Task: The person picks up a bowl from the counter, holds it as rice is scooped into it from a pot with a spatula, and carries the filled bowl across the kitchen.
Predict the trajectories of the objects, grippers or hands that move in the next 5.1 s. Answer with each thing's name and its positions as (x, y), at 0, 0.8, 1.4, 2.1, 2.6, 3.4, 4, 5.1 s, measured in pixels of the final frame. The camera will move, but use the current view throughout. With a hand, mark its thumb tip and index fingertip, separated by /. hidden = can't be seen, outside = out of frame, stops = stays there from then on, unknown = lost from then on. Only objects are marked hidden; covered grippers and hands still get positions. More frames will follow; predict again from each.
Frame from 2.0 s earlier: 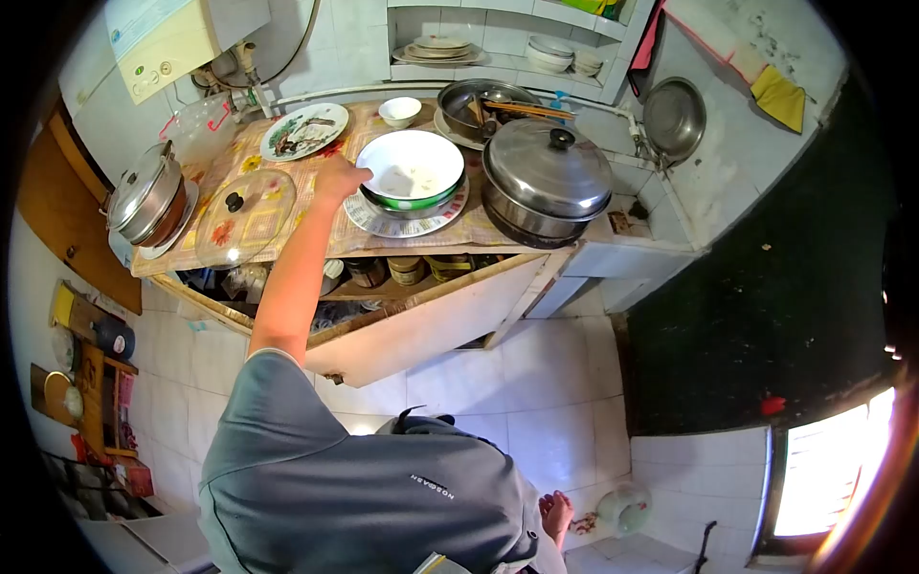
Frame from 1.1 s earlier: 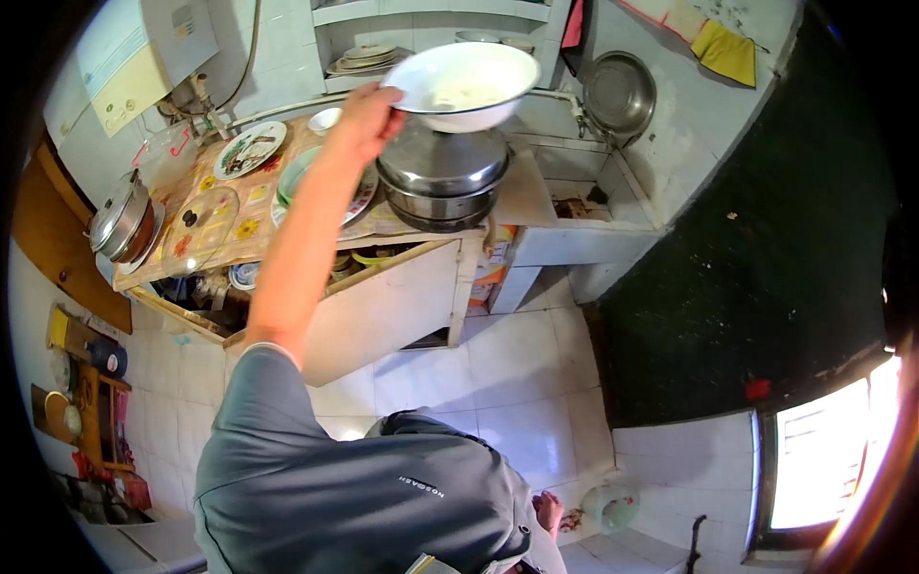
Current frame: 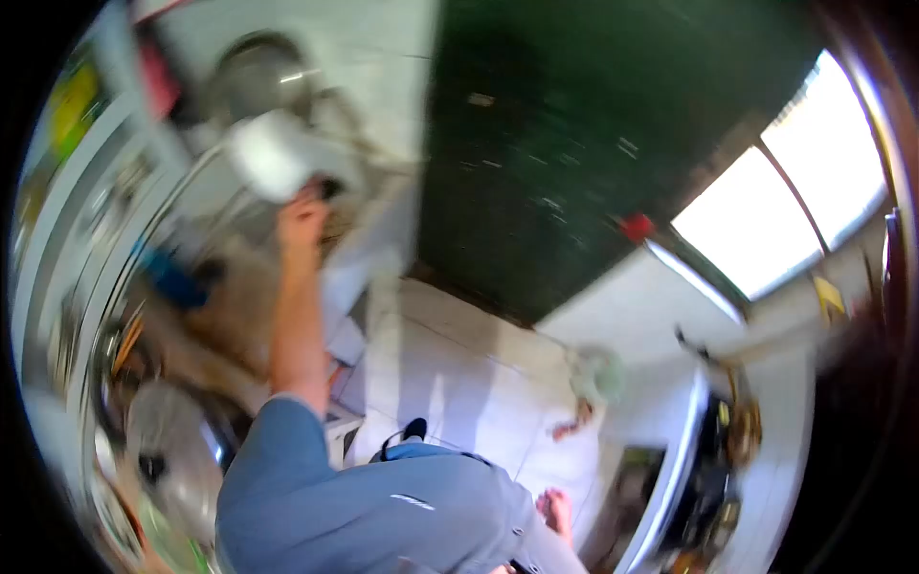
white enamel bowl: (273, 155) (587, 402) (645, 541) (664, 507) (525, 367) (306, 272) (271, 284) (290, 276)
metal spatula: hidden hidden hidden hidden hidden (125, 335) (125, 335) (278, 174)
left hand: (297, 192)/(296, 185) (551, 421)/(555, 419) (642, 539)/(645, 530) (645, 523)/(668, 496) (496, 416)/(486, 377) (303, 305)/(284, 295) (269, 316)/(250, 311) (291, 310)/(265, 311)
right hand: (545, 488)/(544, 488) (534, 564)/(532, 563) (635, 573)/(636, 564) (659, 548)/(665, 534) (603, 451)/(592, 431) (370, 223)/(363, 223) (130, 283)/(143, 291) (298, 174)/(301, 177)

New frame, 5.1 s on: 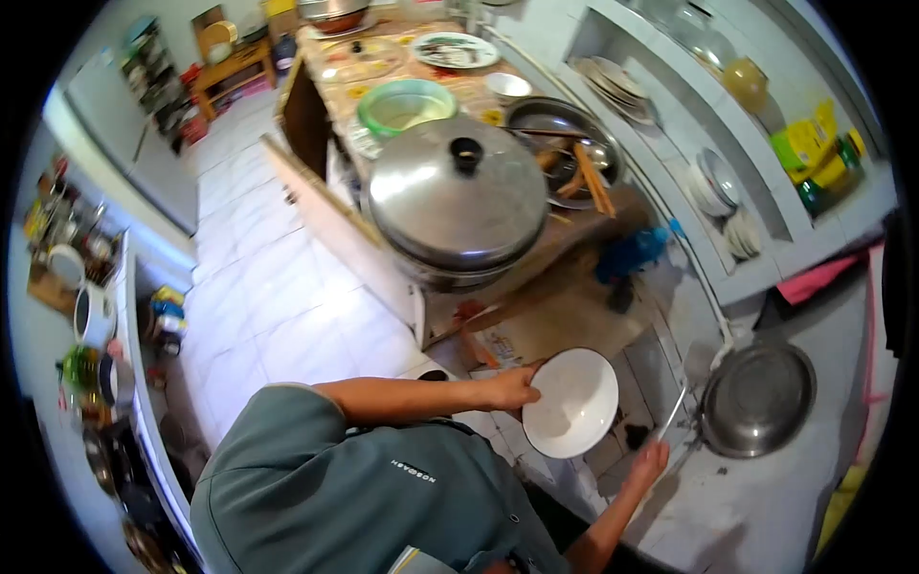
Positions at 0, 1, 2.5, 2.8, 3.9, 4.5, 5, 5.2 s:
white enamel bowl: (570, 403) (152, 357) (118, 425) (128, 434) stops
metal spatula: (671, 416) (169, 308) (93, 377) (94, 379) (100, 379) (110, 379) stops
left hand: (539, 392)/(554, 360) (145, 390)/(139, 376) (117, 433)/(121, 438) (128, 440)/(131, 446) (118, 394)/(124, 404) stops
right hand: (659, 438)/(654, 440) (175, 328)/(184, 334) (85, 363)/(84, 371) (85, 365)/(86, 371) (95, 365)/(88, 371) (106, 364)/(109, 360) stops

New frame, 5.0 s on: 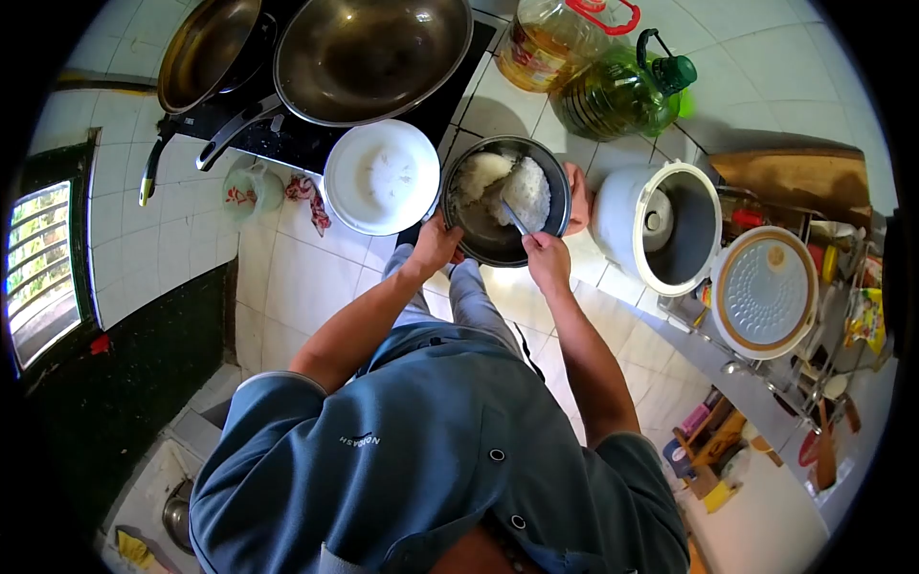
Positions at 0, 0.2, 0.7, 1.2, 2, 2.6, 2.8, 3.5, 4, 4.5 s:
white enamel bowl: (382, 177) (382, 177) (382, 177) (382, 177) (386, 186) (372, 255) (327, 316) (304, 571) outside outside
left hand: (459, 225)/(458, 213) (457, 225)/(457, 212) (461, 225)/(456, 208) (456, 236)/(447, 218) (358, 223)/(365, 219) (354, 304)/(358, 295) (318, 367)/(320, 348) outside outside outside
right hand: (526, 231)/(527, 235) (524, 235)/(526, 239) (527, 243)/(531, 244) (549, 248)/(553, 250) (542, 237)/(545, 238) (561, 242)/(561, 231) (550, 252)/(562, 228) (290, 525)/(290, 523) (278, 546)/(279, 543) (259, 573)/(260, 571)

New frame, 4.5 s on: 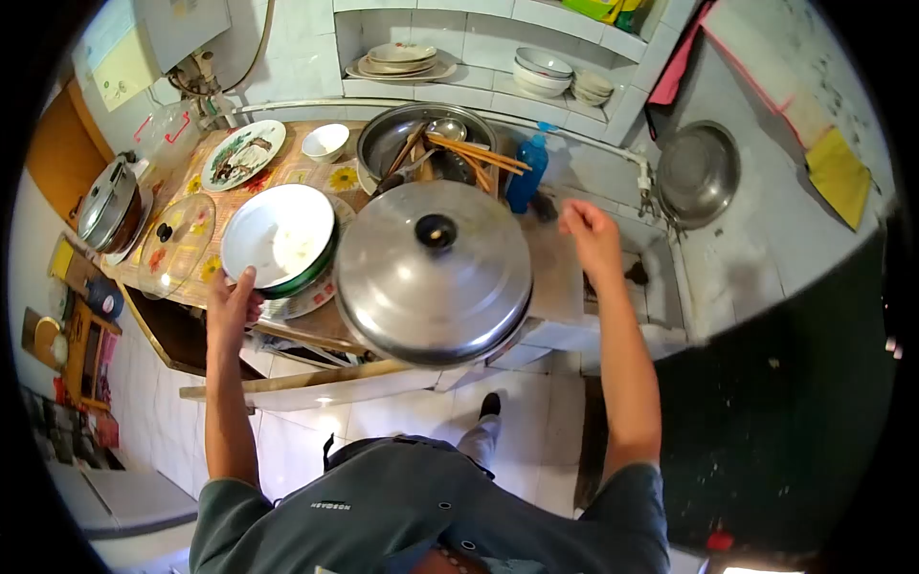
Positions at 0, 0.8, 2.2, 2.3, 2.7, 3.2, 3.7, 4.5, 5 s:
white ceramic bowl with red motif: (543, 65) (560, 56) (567, 561) outside outside outside hidden hidden hidden
left hand: (246, 266)/(234, 260) (604, 234)/(592, 197) (533, 532)/(552, 508) (512, 555)/(537, 534) outside outside outside outside outside
right hand: (566, 197)/(562, 193) (547, 66)/(554, 69) (509, 557)/(525, 561) outside outside outside outside stops

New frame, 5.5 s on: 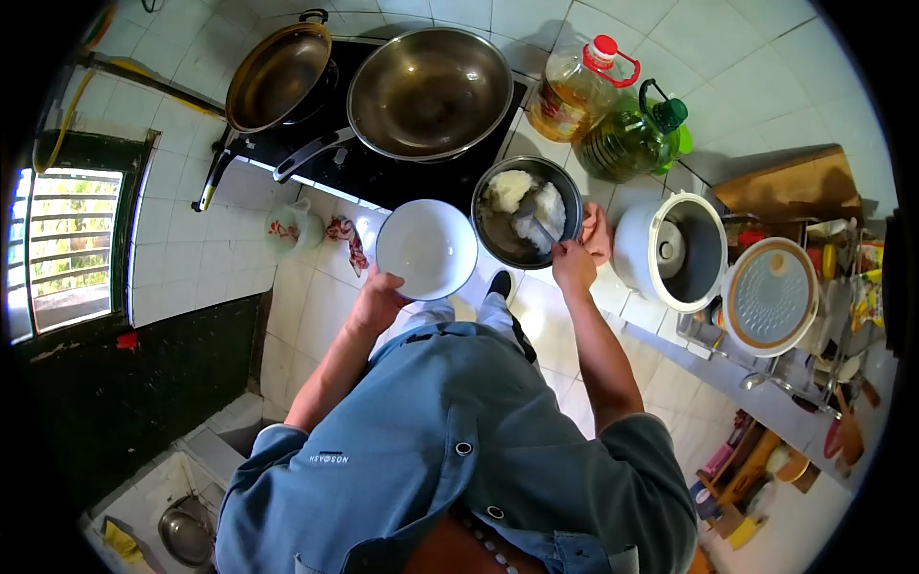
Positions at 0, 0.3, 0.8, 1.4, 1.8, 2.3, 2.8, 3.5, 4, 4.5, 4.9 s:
white enamel bowl: outside outside outside outside outside outside outside outside outside (270, 549) (323, 429)
metal spatula: (540, 224) (534, 219) (524, 253) stops
white ceramic bowl with red motif: (427, 250) (403, 258) (359, 348) (291, 529) outside outside outside outside outside hidden hidden
left hand: (396, 279)/(407, 243) (373, 290)/(388, 248) (346, 393)/(330, 350) (317, 565)/(308, 560) outside outside outside outside outside outside (318, 499)/(291, 476)
right hand: (556, 243)/(560, 248) (554, 241)/(563, 236) (377, 325)/(371, 304) (292, 522)/(288, 520) outside outside outside outside (258, 508)/(259, 505) (261, 564)/(257, 550) (356, 455)/(348, 442)

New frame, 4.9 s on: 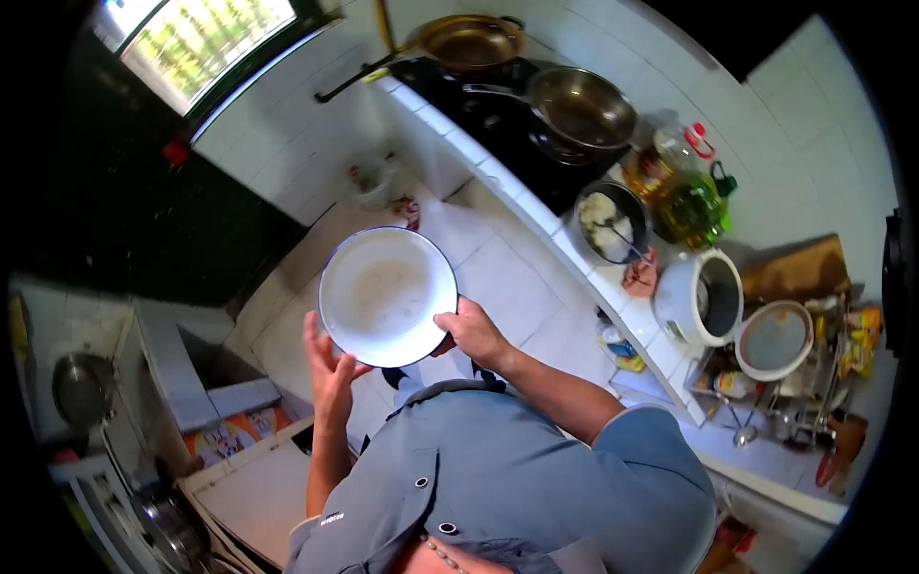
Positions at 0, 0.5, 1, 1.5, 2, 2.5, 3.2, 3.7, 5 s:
white enamel bowl: (388, 296) (516, 229) (524, 200) (546, 199) (554, 202) (548, 190) (565, 187) (583, 194) (562, 199)
metal spatula: (620, 237) (625, 220) (617, 219) (627, 213) (631, 218) (630, 219) (633, 226) (658, 214) (669, 166)
left hand: (351, 351)/(328, 315) (490, 234)/(490, 218) (501, 192)/(503, 182) (529, 197)/(528, 186) (541, 203)/(537, 189) (533, 189)/(531, 174) (551, 184)/(551, 167) (570, 191)/(568, 176) (547, 206)/(544, 193)
right hand: (435, 316)/(425, 306) (639, 244)/(650, 241) (617, 245)/(622, 257) (619, 239)/(621, 253) (623, 251)/(625, 262) (625, 254)/(626, 264) (627, 262)/(627, 272) (664, 261)/(665, 270) (700, 210)/(699, 214)

